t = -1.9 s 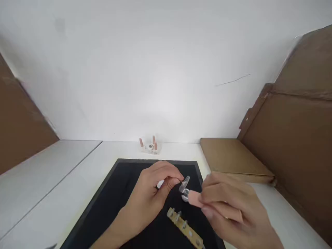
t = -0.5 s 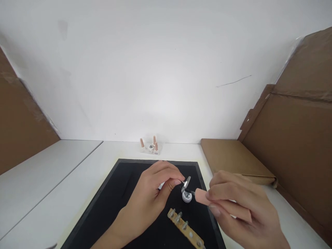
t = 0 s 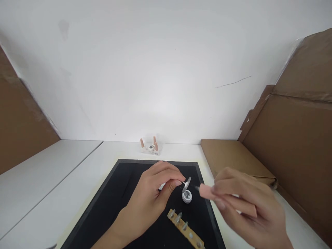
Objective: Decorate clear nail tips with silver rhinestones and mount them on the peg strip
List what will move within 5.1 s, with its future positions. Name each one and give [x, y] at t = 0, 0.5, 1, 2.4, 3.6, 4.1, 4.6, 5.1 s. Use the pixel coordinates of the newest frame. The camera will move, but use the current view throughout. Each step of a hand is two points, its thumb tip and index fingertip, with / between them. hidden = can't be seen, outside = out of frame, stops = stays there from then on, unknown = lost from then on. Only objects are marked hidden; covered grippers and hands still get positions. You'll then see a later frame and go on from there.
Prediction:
pink-handled gel brush: [226, 200] [226, 197] [217, 197] [217, 199] [217, 202] [218, 199] [227, 192] [224, 187]
clear nail tip on a metal holder: [186, 184] [185, 183] [186, 177] [185, 174] [181, 181] [181, 179] [179, 181] [175, 173]
left hand: [176, 178]/[187, 183] [175, 178]/[185, 181] [176, 175]/[184, 175] [173, 173]/[182, 173] [184, 175]/[184, 180] [182, 175]/[183, 182] [182, 175]/[181, 181] [183, 176]/[177, 172]
right hand: [215, 192]/[216, 203] [215, 190]/[214, 195] [210, 194]/[208, 200] [208, 192]/[204, 198] [208, 193]/[207, 200] [209, 191]/[207, 197] [216, 184]/[216, 192] [214, 180]/[215, 189]

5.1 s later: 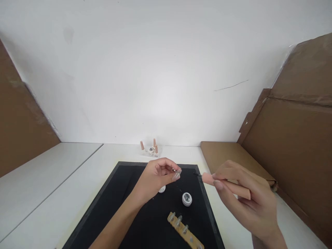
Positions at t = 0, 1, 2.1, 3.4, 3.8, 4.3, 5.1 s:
pink-handled gel brush: [225, 185] [216, 176] [216, 175] [198, 171] [188, 185] stops
clear nail tip on a metal holder: [177, 174] [169, 200] [169, 203] [171, 202] [170, 199] [169, 196] [169, 196]
left hand: [184, 176]/[179, 173] [172, 204]/[169, 198] [166, 203]/[173, 184] [166, 203]/[171, 186] [166, 199]/[170, 185] stops
right hand: [215, 180]/[216, 188] [209, 169]/[211, 179] [208, 170]/[210, 177] [191, 171]/[195, 178] [184, 186]/[184, 185] unknown

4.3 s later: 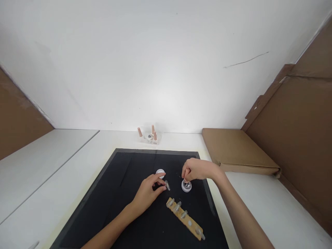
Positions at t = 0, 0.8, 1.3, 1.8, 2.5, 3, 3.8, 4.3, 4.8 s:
pink-handled gel brush: [188, 176] [187, 177] [191, 165] [216, 176] [224, 169] [224, 171] [248, 190] [253, 214] [253, 220]
clear nail tip on a metal holder: [167, 185] [167, 185] [164, 180] [177, 174] [190, 175] [192, 179] [187, 177] stops
left hand: [164, 186]/[167, 175] [163, 187]/[166, 175] [165, 181]/[164, 170] [181, 181]/[171, 179] [192, 190]/[185, 185] [190, 192]/[186, 189] [185, 184]/[182, 191] stops

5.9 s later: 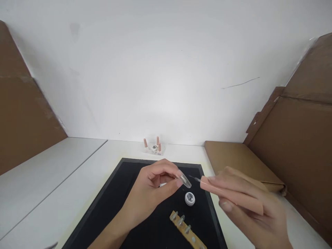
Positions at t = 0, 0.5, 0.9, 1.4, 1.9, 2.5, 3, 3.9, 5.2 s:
pink-handled gel brush: [228, 195] [219, 198] [219, 199] [222, 204] [227, 210] [221, 204] [227, 209] stops
right hand: [219, 197]/[203, 184] [209, 197]/[196, 192] [210, 197]/[196, 192] [214, 197]/[199, 200] [216, 200]/[202, 202] [215, 197]/[199, 198] [217, 198]/[204, 204] [218, 200]/[205, 204] [216, 200]/[203, 203]

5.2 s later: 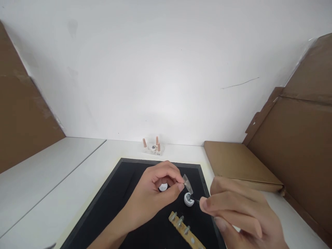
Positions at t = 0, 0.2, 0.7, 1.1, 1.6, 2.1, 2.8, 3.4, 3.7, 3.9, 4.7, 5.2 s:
pink-handled gel brush: [228, 215] [224, 206] [224, 210] [224, 211] [231, 216] [233, 216] [232, 221] [225, 211] [227, 214] [229, 219] [226, 213] [229, 219]
clear nail tip on a metal holder: [188, 184] [188, 184] [187, 184] [186, 185] [187, 188] [185, 189] [184, 192] [184, 192] [184, 192] [185, 191] [188, 203] [189, 199]
left hand: [181, 185]/[184, 188] [181, 184]/[185, 189] [182, 183]/[186, 189] [182, 183]/[186, 189] [182, 182]/[187, 189] [183, 182]/[188, 189] [183, 182]/[189, 189] [184, 182]/[189, 189] [184, 184]/[190, 191] [183, 183]/[189, 189] [186, 192]/[193, 204] [187, 191]/[195, 201]
right hand: [217, 206]/[203, 209] [216, 204]/[199, 199] [216, 202]/[202, 204] [218, 204]/[201, 204] [219, 207]/[207, 213] [220, 208]/[205, 208] [214, 207]/[208, 219] [213, 206]/[200, 209] [217, 209]/[201, 210] [216, 206]/[204, 215] [210, 203]/[201, 210] [212, 208]/[206, 222]

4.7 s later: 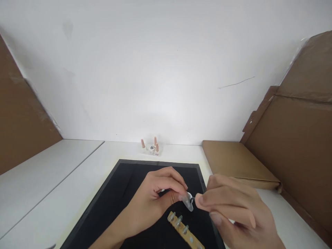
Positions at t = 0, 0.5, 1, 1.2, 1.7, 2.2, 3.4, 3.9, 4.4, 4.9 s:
pink-handled gel brush: [224, 210] [227, 216] [230, 211] [221, 205] [222, 212] [225, 217] [222, 211] [223, 194] [223, 197] [222, 203]
clear nail tip on a metal holder: [187, 202] [188, 199] [188, 199] [188, 200] [187, 197] [188, 197] [188, 194] [184, 197] [186, 196] [187, 195]
left hand: [186, 192]/[192, 203] [186, 191]/[194, 200] [186, 192]/[193, 201] [187, 192]/[192, 202] [186, 191]/[193, 200] [185, 190]/[193, 200] [193, 192]/[194, 199] stops
right hand: [209, 201]/[201, 208] [211, 206]/[206, 220] [211, 204]/[208, 215] [206, 201]/[201, 208] [205, 205]/[202, 213] [206, 212]/[203, 215] [211, 213]/[199, 206] [209, 195]/[203, 195] [208, 191]/[203, 193] [205, 198]/[200, 200]

